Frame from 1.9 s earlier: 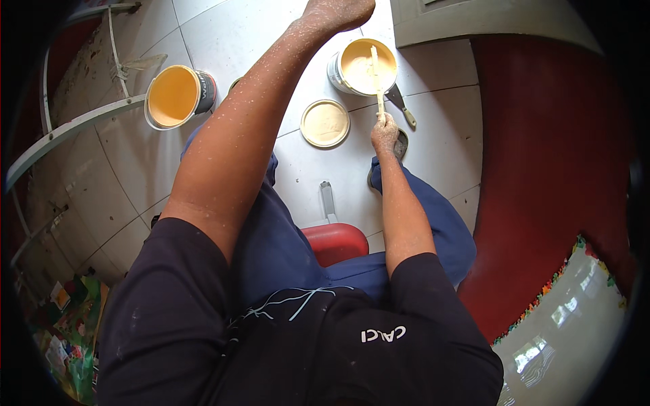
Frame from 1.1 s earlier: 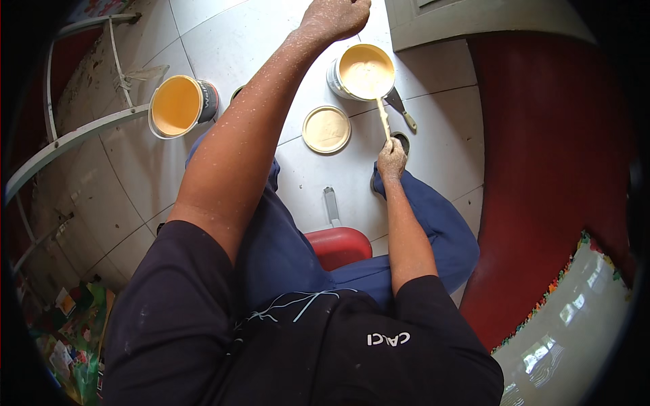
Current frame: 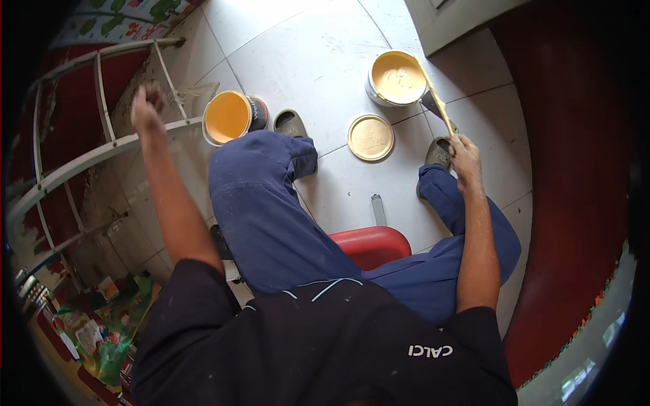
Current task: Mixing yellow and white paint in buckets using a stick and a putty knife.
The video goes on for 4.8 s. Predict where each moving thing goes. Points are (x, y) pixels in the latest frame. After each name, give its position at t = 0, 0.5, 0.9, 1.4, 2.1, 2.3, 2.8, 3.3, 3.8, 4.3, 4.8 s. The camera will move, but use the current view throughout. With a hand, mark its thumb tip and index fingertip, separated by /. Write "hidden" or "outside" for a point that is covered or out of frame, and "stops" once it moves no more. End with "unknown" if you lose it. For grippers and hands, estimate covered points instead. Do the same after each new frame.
paint-coated stirring stick: (436, 99) (418, 109) (401, 105) (403, 107) (406, 121) (399, 135) (393, 144) (375, 151) (372, 149) stops
bucket of orange-yellow paint: (233, 118) (233, 118) (242, 103) (288, 81) (311, 93) stops
left hand: (143, 91)/(154, 86) (239, 138)/(247, 139) (231, 134)/(231, 135) (276, 108)/(273, 108) (193, 85)/(207, 87) (196, 49)/(223, 46) (398, 96)/(385, 84) (369, 60)/(352, 52) (359, 22)/(341, 22) (322, 10)/(307, 21) (314, 8)/(300, 17)
right hand: (451, 137)/(443, 139) (442, 143)/(437, 148) (427, 140)/(424, 144) (429, 142)/(426, 145) (423, 143)/(421, 144) (417, 149)/(416, 149) (405, 167)/(405, 164) (396, 171)/(400, 170) (358, 99)/(358, 100) (427, 121)/(412, 120) (424, 114)/(412, 119)

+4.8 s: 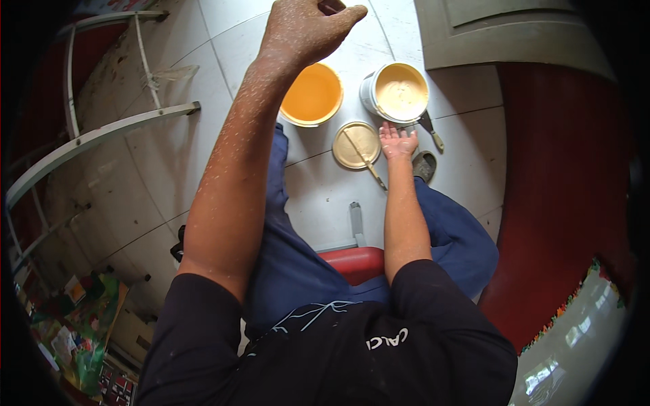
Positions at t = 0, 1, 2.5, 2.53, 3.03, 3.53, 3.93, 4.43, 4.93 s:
bucket of pale cream paint: (397, 93) (395, 91) (386, 152) (384, 154) (377, 152) (389, 149) (399, 156) (424, 161) (422, 149)
left hand: (357, 10)/(330, 14) (372, 28)/(344, 21) (446, 200)/(444, 173) (447, 205)/(444, 177) (451, 212)/(440, 168) (446, 208)/(440, 184) (275, 100)/(276, 89) (260, 114)/(269, 94) (402, 211)/(409, 199)
right hand: (417, 129)/(402, 131) (405, 107)/(410, 104) (437, 168)/(441, 162) (437, 169)/(439, 162) (431, 174)/(433, 166) (430, 175)/(432, 170) (416, 174)/(427, 176) (426, 179)/(431, 182) (437, 165)/(444, 168)

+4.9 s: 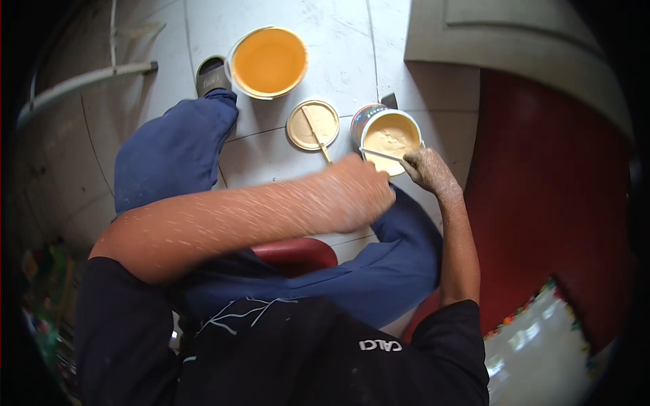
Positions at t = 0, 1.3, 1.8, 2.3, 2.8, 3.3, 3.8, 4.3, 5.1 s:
bucket of pale cream paint: (388, 139) (368, 87) stops
bucket of orange-yellow paint: (268, 63) (268, 63) (271, 64) (275, 65) (278, 64) (288, 37) (309, 37) (312, 32) (312, 29)
left hand: (354, 207)/(364, 194) (405, 167)/(402, 160) (374, 144)/(372, 135) (399, 133)/(397, 122) (515, 76)/(504, 64) (555, 67)/(539, 55) outside unknown
right hand: (402, 159)/(409, 164) (381, 96)/(379, 84) (240, 78)/(250, 62) (305, 37)/(304, 23) (305, 43)/(303, 39) outside outside outside outside

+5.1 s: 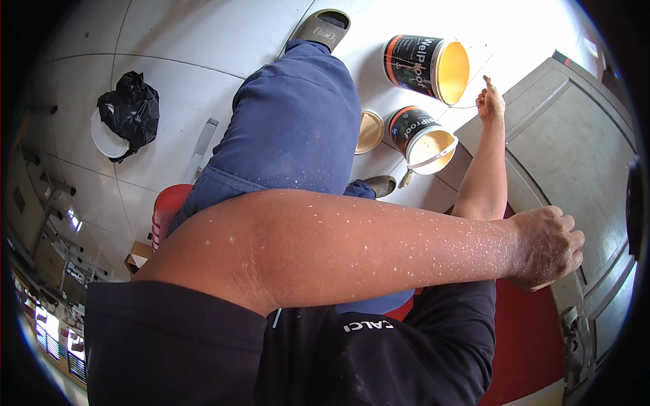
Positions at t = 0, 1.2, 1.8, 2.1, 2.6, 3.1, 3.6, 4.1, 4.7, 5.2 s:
bucket of pale cream paint: (424, 141) (424, 141) (424, 141) (424, 141) (424, 141) (424, 141) (424, 141) (424, 139) (421, 162) (431, 193)
left hand: (566, 268)/(566, 256) (552, 281)/(546, 260) (506, 237)/(500, 219) (496, 233)/(492, 216) (494, 238)/(492, 219) (468, 231)/(469, 216) (435, 149)/(440, 145) (416, 133)/(416, 128) (434, 173)/(432, 157) (461, 213)/(449, 202)
right hand: (485, 80)/(480, 79) (494, 81)/(486, 79) (493, 82)/(486, 81) (492, 83)/(484, 80) (460, 94)/(458, 89) (373, 184)/(376, 165) (342, 194)/(348, 176) (369, 199)/(372, 187) (362, 200)/(356, 188) (386, 169)/(373, 162)

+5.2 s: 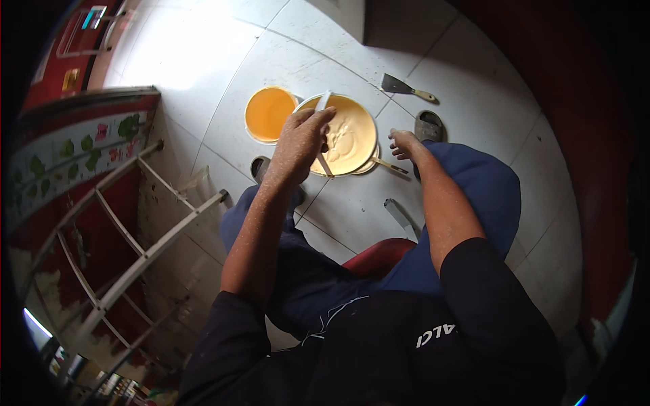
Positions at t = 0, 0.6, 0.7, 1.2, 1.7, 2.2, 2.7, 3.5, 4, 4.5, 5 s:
bucket of pale cream paint: (336, 135) (327, 94) (327, 88) (327, 79) (328, 78) (323, 75) (318, 73) stops
left hand: (331, 110)/(334, 119) (301, 80)/(312, 97) (293, 77)/(308, 93) (290, 72)/(296, 76) (312, 66)/(311, 67) (316, 58)/(309, 60) (316, 55)/(304, 56) (314, 52)/(296, 55) (314, 51)/(296, 55) stops
right hand: (391, 131)/(389, 139) (359, 94)/(352, 95) (358, 93)/(353, 95) (369, 66)/(359, 73) (365, 62)/(357, 72) (365, 61)/(359, 72) (359, 58)/(354, 61) (354, 55)/(352, 55) (353, 52)/(351, 51) (351, 51)/(350, 49) (354, 50)/(352, 46)

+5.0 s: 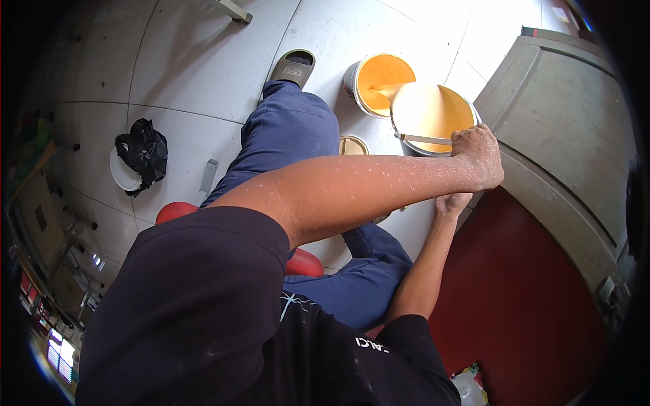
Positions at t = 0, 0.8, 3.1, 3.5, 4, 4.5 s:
right hand: (465, 173)/(462, 163) (468, 175)/(466, 164) (473, 176)/(472, 165) (476, 178)/(473, 167) stops

